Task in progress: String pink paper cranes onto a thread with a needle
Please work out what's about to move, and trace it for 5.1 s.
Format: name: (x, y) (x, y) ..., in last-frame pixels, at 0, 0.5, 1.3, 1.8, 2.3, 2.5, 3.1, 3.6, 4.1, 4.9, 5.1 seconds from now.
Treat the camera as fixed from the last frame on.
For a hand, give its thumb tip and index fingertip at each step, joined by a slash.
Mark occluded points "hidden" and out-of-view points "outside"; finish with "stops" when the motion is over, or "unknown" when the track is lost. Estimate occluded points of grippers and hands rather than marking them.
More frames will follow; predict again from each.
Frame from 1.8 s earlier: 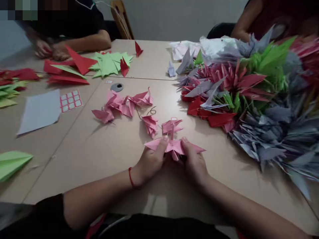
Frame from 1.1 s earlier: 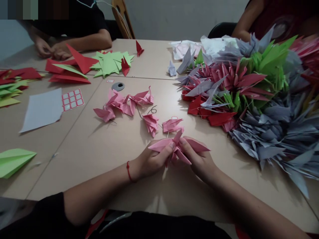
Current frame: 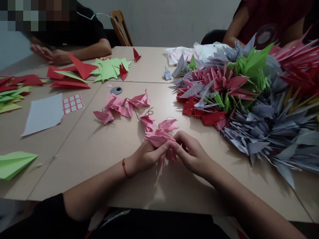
pink paper cranes on white thread: (163, 139) (164, 135) (163, 134) (161, 134) (163, 145) (163, 150) (162, 150) (161, 149) stops
left hand: (172, 141)/(172, 153) (172, 141)/(168, 154) (170, 140)/(163, 151) (164, 141)/(156, 150) unknown
right hand: (171, 143)/(175, 150) (172, 138)/(175, 150) (167, 135)/(170, 147) (169, 129)/(176, 140) (179, 124)/(182, 125) (196, 124)/(200, 119) (198, 123)/(202, 116) (194, 83)/(201, 79) (203, 79)/(207, 76) (210, 96)/(212, 96) (214, 100)/(214, 103)

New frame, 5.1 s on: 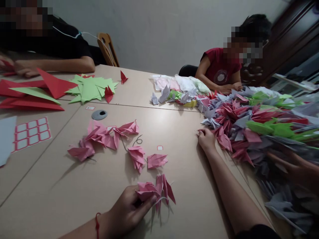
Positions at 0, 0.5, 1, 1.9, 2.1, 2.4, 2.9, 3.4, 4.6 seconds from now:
short dark thread: (139, 141) (139, 141) (139, 141) (139, 141) (139, 141) (139, 141) (139, 141) (137, 145) (165, 143)
left hand: (153, 197)/(153, 205) (155, 196)/(155, 202) (155, 196)/(156, 200) (155, 200)/(150, 210) (156, 200)/(154, 207) (157, 200)/(159, 205) (132, 168)/(139, 164) (121, 136)/(123, 137) (151, 147)/(150, 153)
right hand: (198, 128)/(198, 130) (200, 141)/(199, 145) (197, 144)/(198, 144) unknown

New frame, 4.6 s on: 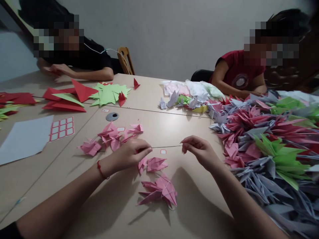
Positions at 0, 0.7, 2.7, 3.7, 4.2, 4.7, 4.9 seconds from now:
pink paper cranes on white thread: (160, 191) (160, 191) (160, 191) (160, 191) (158, 187) (170, 187) (167, 192)
single pink paper crane: (134, 131) (134, 130) (134, 130) (138, 136) stops
short dark thread: (166, 147) hidden (84, 124) hidden hidden hidden hidden
left hand: (151, 149)/(150, 155) (139, 162)/(139, 167) (72, 108)/(72, 109) (97, 134)/(97, 136) (102, 139)/(102, 142) (159, 191)/(159, 159) (167, 209)/(170, 174)
right hand: (182, 146)/(181, 146) (200, 120)/(200, 117) unknown

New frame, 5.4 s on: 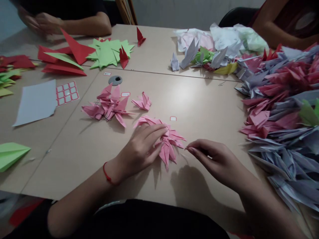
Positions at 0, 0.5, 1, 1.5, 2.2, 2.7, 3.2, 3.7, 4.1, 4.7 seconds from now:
pink paper cranes on white thread: (167, 141) (165, 151) (159, 151) (178, 152) (174, 145) (167, 142) (165, 140) (164, 143) (163, 148) (162, 149)
left hand: (160, 142)/(169, 131) (151, 146)/(156, 144) (153, 150)/(162, 146) (197, 132)/(209, 120) (172, 144)/(177, 124) (132, 145)/(142, 138) (132, 142)/(136, 138) (129, 140)/(137, 138) (130, 142)/(137, 141) (131, 138)/(136, 136)
right hand: (189, 149)/(186, 154) (219, 187)/(213, 191) (175, 138)/(159, 130) unknown

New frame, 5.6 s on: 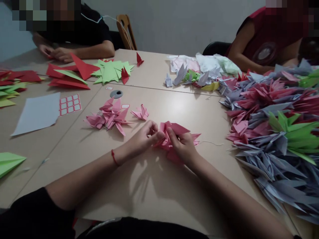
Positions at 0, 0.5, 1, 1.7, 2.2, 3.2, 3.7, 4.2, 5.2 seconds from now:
pink paper cranes on white thread: (173, 138) (169, 137) (168, 139) (165, 141) (166, 143) (166, 144) (166, 143) (166, 142) (164, 139)
left hand: (163, 130)/(159, 132) (166, 127)/(165, 140) (167, 127)/(168, 139) (162, 125)/(163, 140) (164, 131)/(163, 142) (164, 131)/(164, 141) (163, 134)/(161, 145) (162, 132)/(160, 142) (163, 125)/(158, 134)
right hand: (167, 129)/(168, 140) (169, 126)/(167, 137) (169, 127)/(167, 140) (169, 126)/(166, 139) (167, 131)/(167, 143) (169, 129)/(170, 141) (172, 131)/(170, 142) (169, 132)/(170, 143) (168, 139)/(163, 125)

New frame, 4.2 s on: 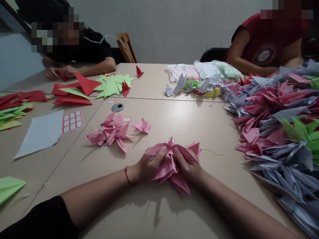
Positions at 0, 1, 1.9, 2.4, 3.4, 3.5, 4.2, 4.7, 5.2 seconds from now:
pink paper cranes on white thread: (171, 160) (168, 157) (171, 158) (171, 158) (168, 153) (169, 153) (172, 152) (176, 155) (178, 156)
left hand: (166, 148)/(164, 160) (167, 141)/(162, 151) (171, 149)/(168, 155) (172, 149)/(168, 156) (160, 136)/(166, 136) (157, 137)/(167, 136) (169, 143)/(170, 141) (169, 149)/(172, 148) (169, 151)/(169, 142)
right hand: (174, 149)/(175, 162) (173, 158)/(167, 142) (170, 144)/(179, 152) (171, 139)/(178, 152) (179, 137)/(178, 131) (177, 144)/(176, 138) (173, 150)/(172, 141) (178, 149)/(171, 151) (180, 150)/(173, 150)

